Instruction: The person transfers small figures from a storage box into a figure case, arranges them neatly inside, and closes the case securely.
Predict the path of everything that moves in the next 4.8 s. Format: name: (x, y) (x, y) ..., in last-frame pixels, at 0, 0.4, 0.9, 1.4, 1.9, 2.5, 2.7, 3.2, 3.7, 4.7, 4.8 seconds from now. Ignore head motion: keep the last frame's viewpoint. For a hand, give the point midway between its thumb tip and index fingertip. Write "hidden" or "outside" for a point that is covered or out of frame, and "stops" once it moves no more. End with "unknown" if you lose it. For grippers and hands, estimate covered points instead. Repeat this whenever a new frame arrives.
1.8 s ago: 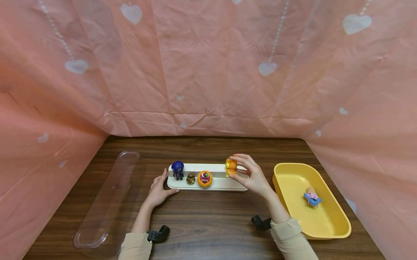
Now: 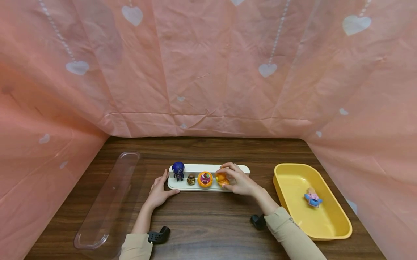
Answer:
right hand: (223, 181) (223, 183) (224, 183) (226, 182) (226, 182) (225, 180) (224, 180) (224, 178) (223, 177) (227, 166) (228, 166)

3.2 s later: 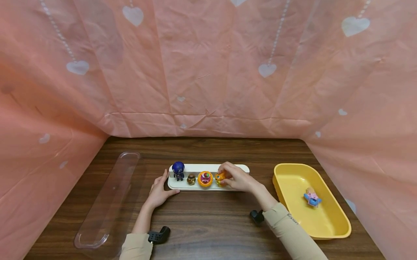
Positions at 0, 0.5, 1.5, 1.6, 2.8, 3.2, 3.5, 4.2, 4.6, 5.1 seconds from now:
right hand: (224, 178) (223, 176) (227, 166) (228, 165) (265, 156) (275, 153) (284, 152) (304, 161) (309, 162) (311, 170)

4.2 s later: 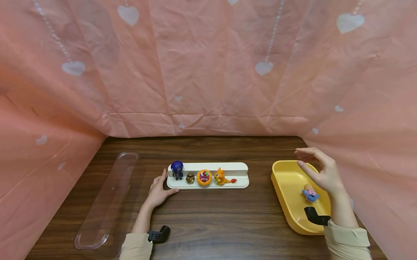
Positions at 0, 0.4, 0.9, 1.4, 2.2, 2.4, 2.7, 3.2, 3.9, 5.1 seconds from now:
pink and blue figure: (310, 194) (310, 194) (310, 194) (310, 194) (310, 194) (307, 193) (306, 192) (305, 190) (304, 180) (303, 170)
right hand: (302, 158) (307, 159) (309, 167) (311, 180) (305, 187) (306, 189) (305, 191) (307, 188) (302, 181) (301, 168)

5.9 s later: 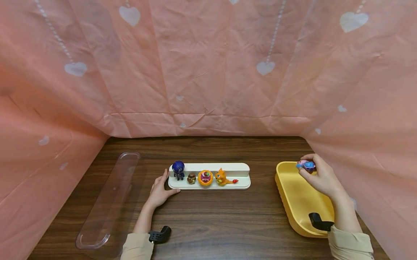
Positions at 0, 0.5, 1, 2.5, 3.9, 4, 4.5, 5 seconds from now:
pink and blue figure: (306, 165) (303, 163) (298, 162) (256, 172) (245, 176) (245, 176) (243, 174) (243, 173)
right hand: (305, 165) (301, 163) (296, 162) (255, 173) (245, 177) (244, 176) (242, 173) (243, 170)

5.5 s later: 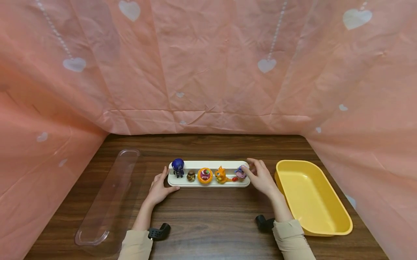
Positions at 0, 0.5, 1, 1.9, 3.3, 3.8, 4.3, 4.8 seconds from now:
clear plastic case lid: (110, 196) (110, 196) (110, 196) (110, 196) (110, 196) (111, 192) (113, 188) (122, 172)
left hand: (176, 176) (176, 176) (176, 176) (175, 175) (130, 182) (118, 186) (120, 180) (124, 164)
right hand: (248, 163) (256, 165) (253, 180) (248, 176) stops

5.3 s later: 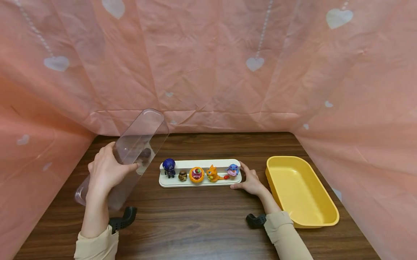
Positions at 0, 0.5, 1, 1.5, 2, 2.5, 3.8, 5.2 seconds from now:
clear plastic case lid: (126, 157) (160, 149) (187, 154) (197, 157) (199, 160) (199, 163) (199, 164) (199, 167)
left hand: (131, 153) (163, 147) (190, 154) (199, 157) (202, 160) (203, 162) (202, 163) (203, 166)

